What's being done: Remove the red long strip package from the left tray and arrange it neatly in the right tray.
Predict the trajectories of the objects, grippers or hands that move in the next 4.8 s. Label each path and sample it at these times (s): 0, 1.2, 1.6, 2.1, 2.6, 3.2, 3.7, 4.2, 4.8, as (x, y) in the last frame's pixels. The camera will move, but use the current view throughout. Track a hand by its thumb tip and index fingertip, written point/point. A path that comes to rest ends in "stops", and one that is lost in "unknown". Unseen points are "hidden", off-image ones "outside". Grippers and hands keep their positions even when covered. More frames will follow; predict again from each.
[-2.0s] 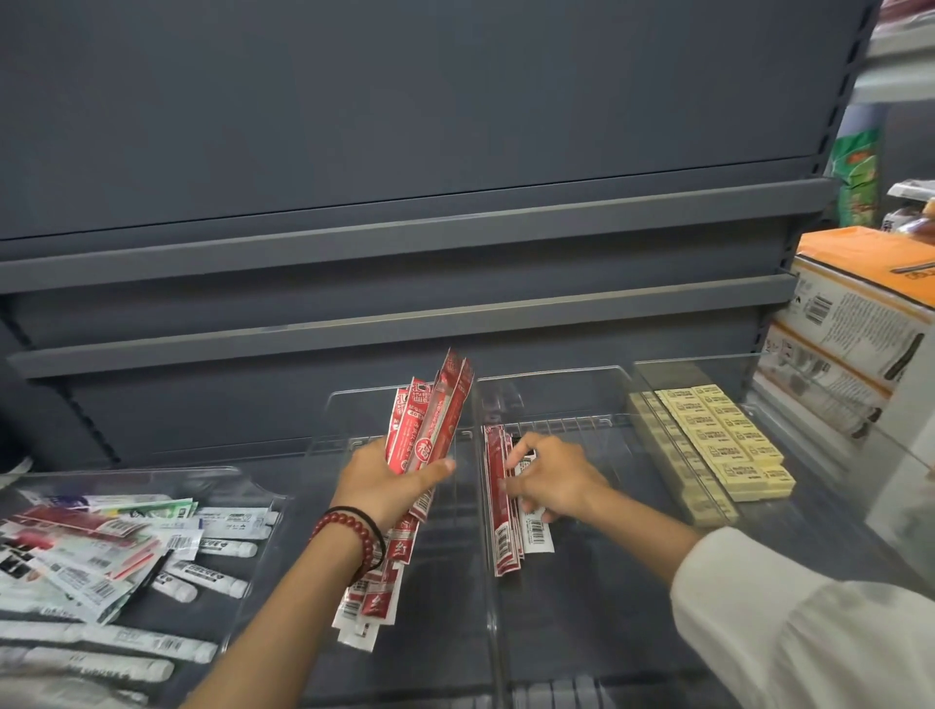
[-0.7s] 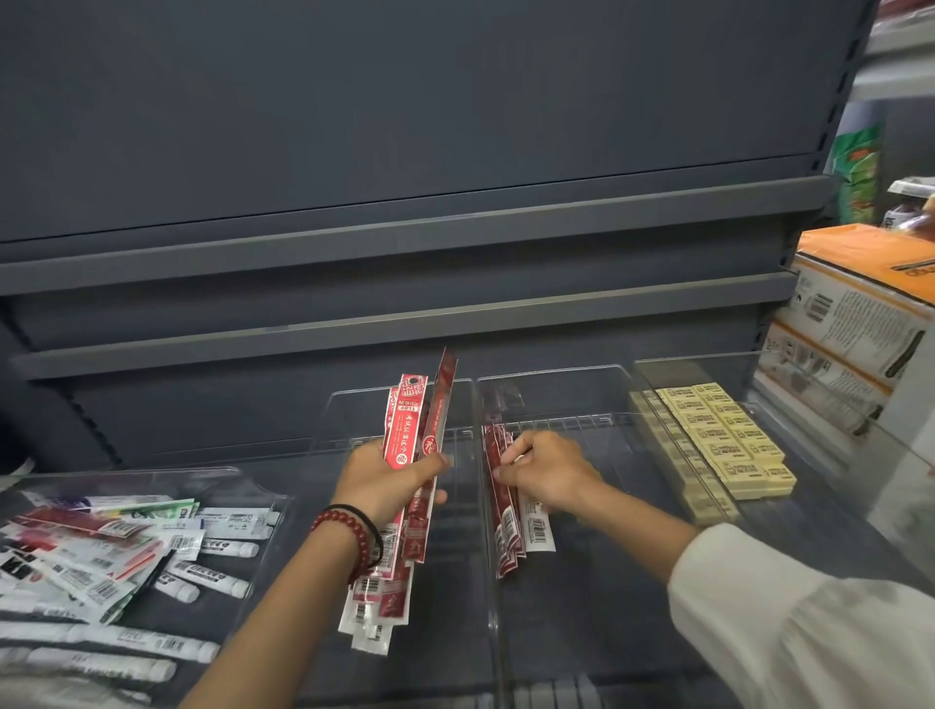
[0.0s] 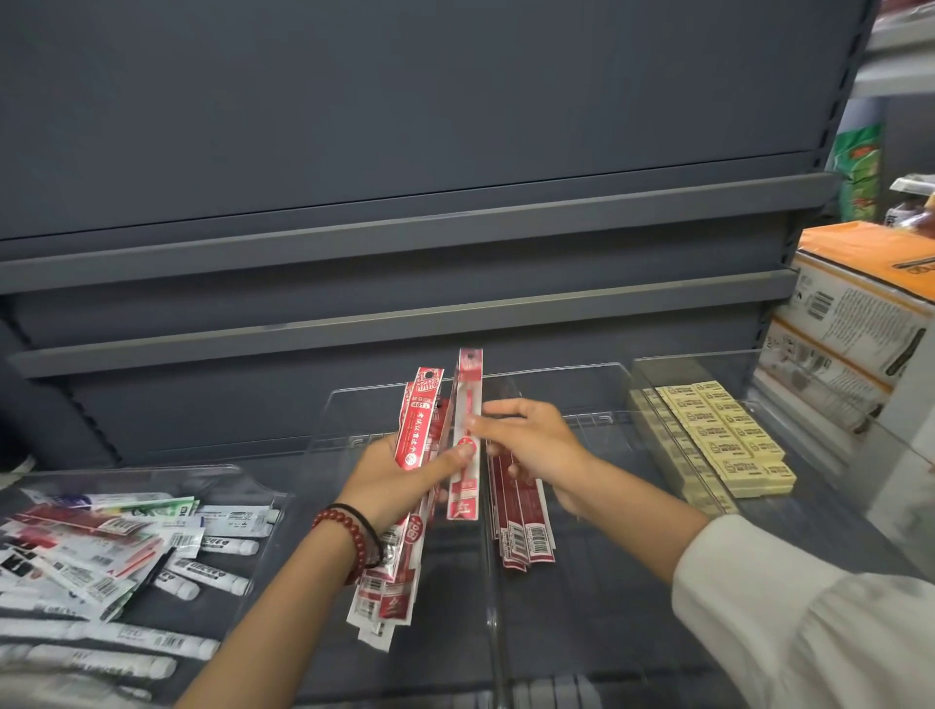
red long strip package: (466, 434) (504, 498) (504, 498) hidden hidden hidden hidden hidden hidden
red long strip package: hidden (451, 463) (512, 437) (509, 496) (505, 506) (505, 506) hidden hidden hidden
red long strip package: hidden hidden hidden hidden (436, 466) (484, 418) (509, 475) (503, 493) (503, 493)
red long strip package: hidden hidden hidden hidden hidden hidden hidden (428, 453) (495, 399)
left hand: (472, 448)/(456, 454) (461, 437)/(446, 456) (451, 433)/(445, 454) (438, 444)/(437, 449) (436, 418)/(429, 430) (426, 405)/(427, 436) (418, 426)/(421, 442) (439, 422)/(431, 423) (446, 417)/(435, 423)
right hand: (465, 417)/(475, 411) (464, 418)/(462, 428) (526, 410)/(519, 418) (502, 469)/(512, 455) (455, 430)/(460, 429) (474, 403)/(485, 415) (509, 462)/(514, 446) (496, 459)/(502, 452) (491, 404)/(501, 390)

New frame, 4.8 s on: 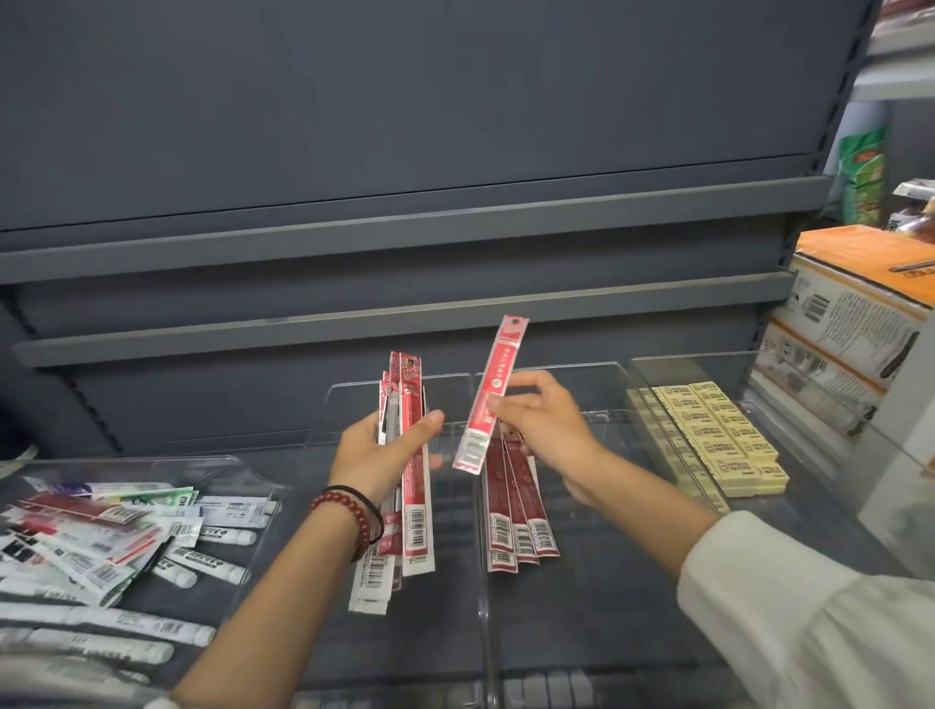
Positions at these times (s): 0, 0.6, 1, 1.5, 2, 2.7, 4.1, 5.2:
bunch of red and white refill packages: (400, 485) (401, 482) (402, 470) (427, 464) (412, 460) (391, 437) (450, 446) (430, 460)
red long strip package: (491, 395) (512, 485) (515, 493) (515, 493) (515, 493) hidden hidden hidden
red long strip package: hidden (419, 463) (420, 445) (444, 433) (485, 410) (498, 490) (498, 490) hidden
white refill package with black top: hidden hidden hidden hidden (443, 454) (421, 414) (554, 506) (554, 506)
red long strip package: hidden hidden hidden hidden (412, 412) (392, 386) (474, 386) (514, 465)
left hand: (442, 412)/(432, 418) (451, 419)/(439, 421) (441, 392)/(430, 403) (446, 438)/(455, 430) (433, 428)/(435, 421) (413, 386)/(411, 387) (488, 379)/(486, 389) (444, 422)/(444, 418)
right hand: (488, 400)/(498, 386) (503, 487)/(524, 460) (447, 436)/(456, 417) (440, 436)/(450, 424) (486, 416)/(488, 422) (487, 420)/(493, 418) (492, 406)/(491, 401) (497, 470)/(521, 477)

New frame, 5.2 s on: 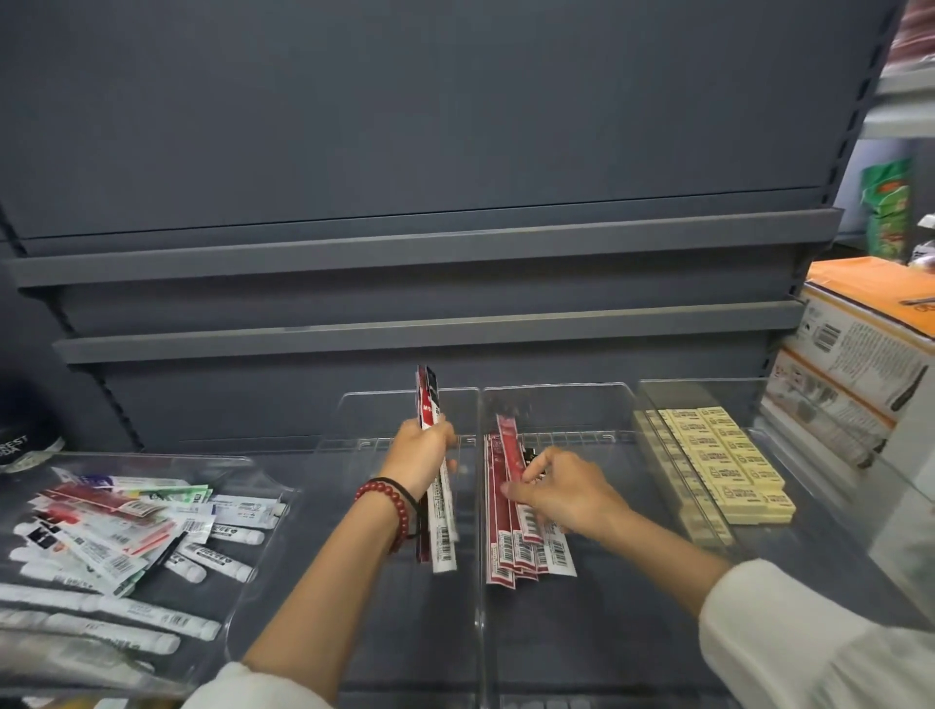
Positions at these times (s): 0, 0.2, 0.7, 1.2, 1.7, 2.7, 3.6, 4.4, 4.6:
bunch of red and white refill packages: (435, 471) (431, 476) (407, 421) (485, 445) (484, 438) (481, 445) (483, 450) (496, 446) (485, 437)
red long strip package: (517, 479) (504, 489) (504, 497) hidden hidden hidden hidden hidden hidden
white refill package with black top: hidden hidden (431, 402) (514, 418) (555, 517) (559, 532) stops
white refill package with red top: hidden hidden hidden hidden (497, 440) (566, 501) (591, 550) stops
white refill package with black top: hidden hidden hidden hidden hidden (516, 422) (555, 423) (570, 515) (570, 515)
red long strip package: hidden hidden hidden hidden hidden hidden (480, 453) (506, 457) (498, 438)
left hand: (451, 434)/(451, 430) (449, 439)/(435, 430) (430, 376)/(415, 382) (505, 432)/(510, 404) (507, 426)/(505, 409) (511, 422)/(512, 425) (514, 418)/(515, 425) (522, 428)/(518, 418) (513, 412)/(503, 408)
right hand: (501, 483)/(524, 492) (486, 494)/(500, 492) (484, 424)/(482, 422) (512, 413)/(519, 400) (549, 519)/(564, 490) (569, 460)/(568, 470) (553, 416)/(553, 416) (535, 441)/(535, 446) (500, 453)/(509, 444)

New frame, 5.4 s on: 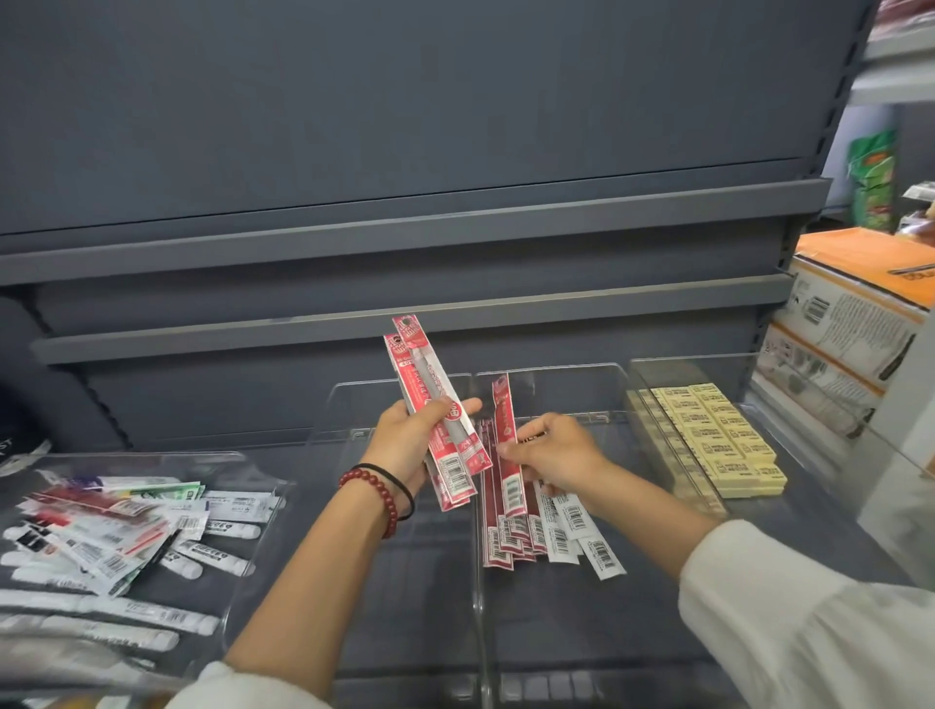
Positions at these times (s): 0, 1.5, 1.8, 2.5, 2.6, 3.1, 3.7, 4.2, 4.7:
red long strip package: (441, 395) (508, 450) (496, 486) (497, 502) (497, 502) (497, 502) hidden hidden hidden
red long strip package: hidden hidden (445, 413) (486, 395) (493, 394) (522, 403) (520, 460) (509, 487) (513, 511)
red long strip package: hidden hidden (426, 425) (457, 398) (464, 401) (502, 401) (499, 463) (490, 488) (492, 513)
left hand: (452, 399)/(455, 391) (431, 402)/(440, 403) (445, 407)/(440, 407) (479, 394)/(469, 393) (484, 386)/(469, 387) (495, 391)/(501, 385) (448, 409)/(447, 414) (423, 424)/(426, 428) (261, 431)/(267, 435)
right hand: (496, 445)/(513, 442) (501, 442)/(502, 433) (482, 483)/(491, 457) (484, 386)/(484, 396) (489, 383)/(496, 393) (504, 394)/(520, 382) (497, 449)/(528, 429) (481, 475)/(498, 458) (397, 424)/(402, 405)

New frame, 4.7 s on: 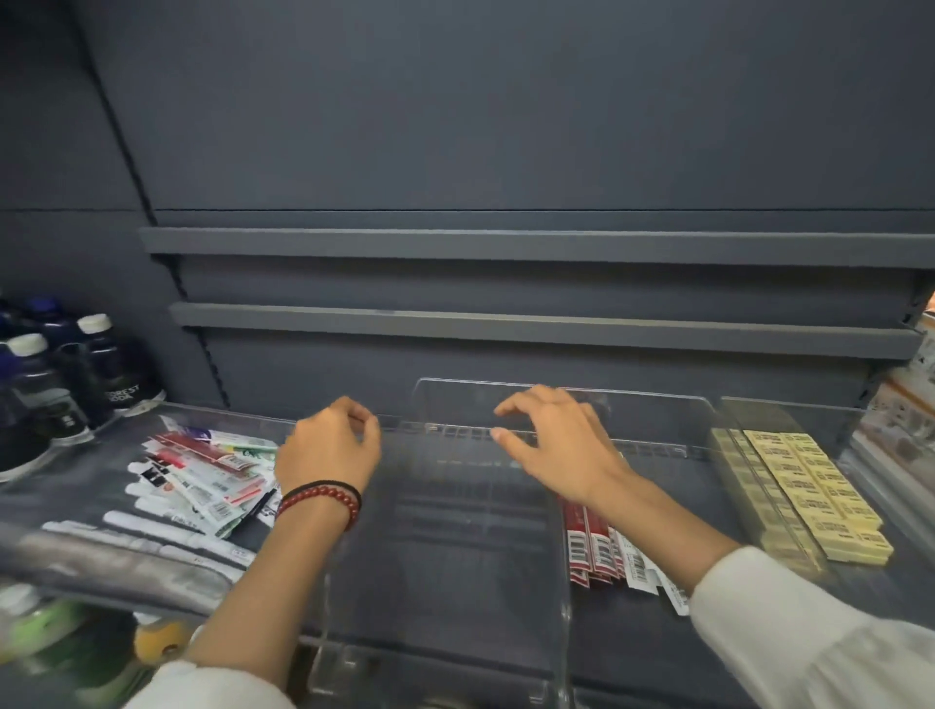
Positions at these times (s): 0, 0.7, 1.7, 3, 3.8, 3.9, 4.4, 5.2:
bunch of assorted refill packages: (209, 479) (238, 464) (251, 468) (251, 453) (190, 360) (224, 310) (592, 449) (580, 454)
lavender refill package: hidden hidden hidden hidden (128, 286) (160, 228) (622, 377) (671, 477)
lavender refill package: hidden hidden hidden hidden (282, 437) (327, 399) (654, 603) (623, 601)
left hand: (368, 412)/(370, 416) (236, 445)/(162, 444) (247, 429)/(208, 448) (263, 423)/(223, 439) (208, 318)/(179, 335) (247, 275)/(221, 285) (628, 423)/(614, 419) (617, 421)/(596, 423)
right hand: (493, 425)/(496, 408) (282, 429)/(286, 393) (286, 429)/(290, 414) (296, 422)/(290, 422) (301, 355)/(301, 344) (339, 321)/(335, 314) (633, 411)/(632, 402) (661, 492)/(647, 450)

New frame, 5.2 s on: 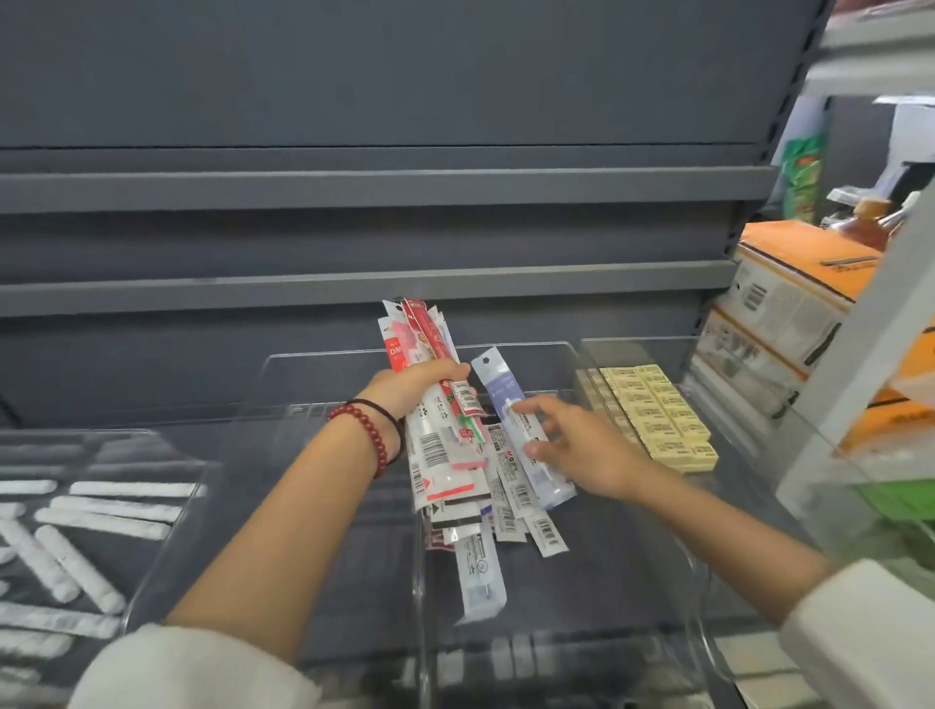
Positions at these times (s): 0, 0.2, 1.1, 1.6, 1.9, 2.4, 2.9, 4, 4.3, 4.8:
bunch of assorted refill packages: (441, 417) (433, 413) (409, 395) (330, 371) (356, 383) (432, 418) (438, 420) (430, 423) (439, 419) (440, 426)
lavender refill package: (522, 427) (528, 452) (527, 459) (527, 459) (527, 459) hidden hidden hidden hidden hidden
lavender refill package: (476, 563) (472, 564) (485, 508) (492, 458) (515, 427) (521, 469) (521, 469) (521, 469) (521, 469) hidden
pale pink refill package: hidden hidden hidden hidden hidden hidden (481, 397) (550, 431) (575, 483) (575, 483)
lavender refill package: hidden hidden hidden hidden hidden (447, 350) (460, 360) (447, 363) (463, 359) (525, 433)
left hand: (472, 377)/(456, 381) (466, 376)/(452, 380) (424, 347)/(403, 351) (345, 327)/(324, 340) (371, 337)/(361, 345) (469, 375)/(453, 376) (466, 379)/(452, 383) (455, 378)/(436, 380) (469, 373)/(454, 375) (475, 385)/(462, 391)
right hand: (522, 441)/(509, 402) (526, 460)/(517, 428) (483, 474)/(483, 422) (534, 459)/(526, 436) (555, 441)/(531, 433) (502, 393)/(498, 392) (489, 420)/(490, 392) (554, 461)/(547, 448) (489, 404)/(483, 394) (530, 429)/(524, 414)

